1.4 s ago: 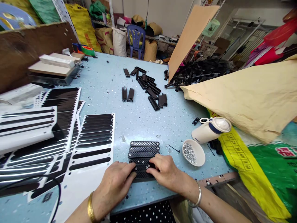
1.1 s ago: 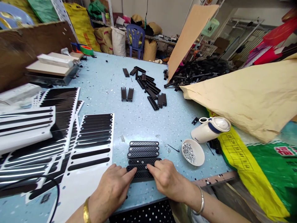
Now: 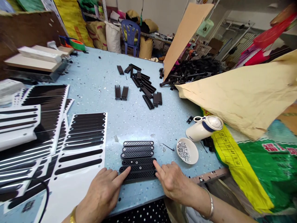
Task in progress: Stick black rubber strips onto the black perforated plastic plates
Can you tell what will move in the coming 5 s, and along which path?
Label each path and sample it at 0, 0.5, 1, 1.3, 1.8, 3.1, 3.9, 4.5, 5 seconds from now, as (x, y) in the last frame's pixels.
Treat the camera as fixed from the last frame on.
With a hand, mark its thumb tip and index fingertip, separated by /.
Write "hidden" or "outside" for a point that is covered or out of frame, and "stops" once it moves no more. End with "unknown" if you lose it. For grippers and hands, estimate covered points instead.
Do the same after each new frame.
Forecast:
left hand: (118, 179)/(132, 168) (118, 179)/(132, 168) (119, 179)/(132, 168) (118, 179)/(132, 168) (117, 179)/(130, 165) (115, 172)/(125, 162) (121, 177)/(128, 164) (125, 174)/(133, 170) (112, 181)/(130, 169)
right hand: (160, 176)/(153, 162) (161, 177)/(156, 160) (163, 175)/(157, 158) (162, 175)/(155, 160) (162, 175)/(154, 161) (162, 175)/(154, 161) (162, 174)/(154, 160) (150, 175)/(139, 169) (156, 180)/(142, 168)

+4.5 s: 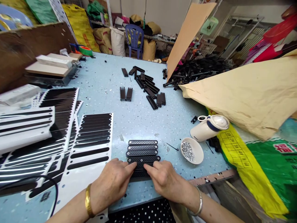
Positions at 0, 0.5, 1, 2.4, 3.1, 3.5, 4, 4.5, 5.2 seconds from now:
left hand: (130, 170)/(138, 168) (118, 177)/(135, 166) stops
right hand: (154, 172)/(144, 167) (160, 178)/(147, 166) (171, 176)/(157, 166) (163, 172)/(155, 169) (158, 166)/(156, 164) (162, 164)/(160, 166) (159, 166)/(159, 166) stops

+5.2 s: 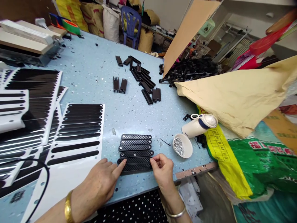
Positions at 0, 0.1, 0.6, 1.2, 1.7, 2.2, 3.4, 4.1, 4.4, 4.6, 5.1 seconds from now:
left hand: (111, 172)/(128, 161) (112, 171)/(127, 161) (113, 171)/(129, 162) (111, 173)/(128, 162) (111, 173)/(128, 162) (110, 175)/(127, 163) (106, 175)/(122, 163) (111, 180)/(120, 170) (112, 183)/(127, 171) (113, 180)/(126, 168) (107, 185)/(122, 170)
right hand: (151, 158)/(152, 162) (151, 159)/(152, 163) (152, 159)/(151, 160) (154, 159)/(150, 163) (156, 166)/(149, 160) (159, 171)/(148, 162) (153, 164)/(146, 162) (126, 170)/(123, 175) (140, 166)/(135, 164) (178, 148)/(176, 150) (179, 145)/(178, 148)

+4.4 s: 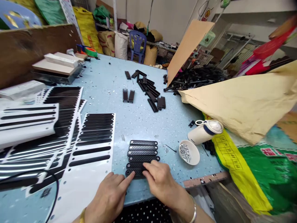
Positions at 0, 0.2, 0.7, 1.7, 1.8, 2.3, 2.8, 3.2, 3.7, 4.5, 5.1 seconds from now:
left hand: (121, 186)/(134, 174) (122, 183)/(133, 171) (116, 187)/(130, 173) (116, 185)/(130, 171) (116, 184)/(129, 172) (117, 185)/(129, 171) (113, 183)/(130, 173) (113, 184)/(130, 174) (111, 172)/(128, 176) (115, 178)/(129, 177) (126, 174)/(127, 178)
right hand: (146, 170)/(141, 168) (183, 155)/(181, 156) (185, 152)/(184, 155) (159, 171)/(154, 176) (161, 173)/(154, 172) (168, 185)/(156, 174) (165, 187)/(155, 175) (166, 184)/(155, 173) (159, 176)/(153, 178) stops

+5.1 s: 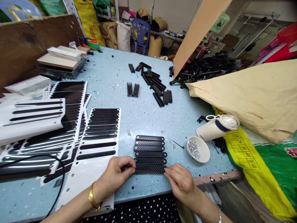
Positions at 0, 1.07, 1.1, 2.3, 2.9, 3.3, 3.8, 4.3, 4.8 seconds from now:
thin black pin tool: (179, 144) (179, 144) (179, 144) (179, 144) (179, 144) (179, 144) (173, 141) (165, 151) hidden
left hand: (134, 168)/(135, 173) (135, 167)/(133, 168) (136, 167)/(133, 168) (139, 165)/(134, 168) (135, 168)/(138, 171) (136, 170)/(138, 173) (134, 169)/(136, 164) (130, 173)/(133, 167) (131, 173)/(135, 166)
right hand: (168, 173)/(162, 175) (169, 172)/(162, 174) (169, 172)/(162, 174) (169, 173)/(163, 175) (169, 173)/(163, 174) (169, 172)/(163, 174) (182, 147)/(178, 149) (167, 151)/(166, 156) (146, 170)/(144, 178)

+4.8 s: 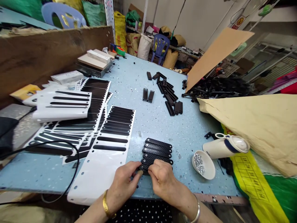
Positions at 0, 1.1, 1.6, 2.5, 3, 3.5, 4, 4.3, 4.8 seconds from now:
black perforated plastic plate: (145, 168) (145, 168) (145, 168) (154, 171) (155, 167) (119, 165) (147, 171) (153, 165) (152, 170)
white backing sheet with black strips: (111, 146) (111, 146) (111, 146) (111, 146) (111, 146) (111, 146) (111, 146) (111, 146) (107, 152)
left hand: (140, 170)/(144, 165) (136, 176)/(148, 168) (130, 178)/(145, 168) (137, 169)/(143, 158) (123, 167)/(130, 155) (91, 180)/(98, 166) (127, 169)/(138, 159) (135, 169)/(141, 157) (62, 201)/(52, 218)
right hand: (153, 171)/(151, 178) (154, 172)/(152, 181) (182, 160)/(179, 163) (169, 179)/(170, 165) (168, 176)/(167, 166) (137, 174)/(137, 168) (161, 178)/(157, 169) (169, 173)/(168, 164) (96, 215)/(99, 191)

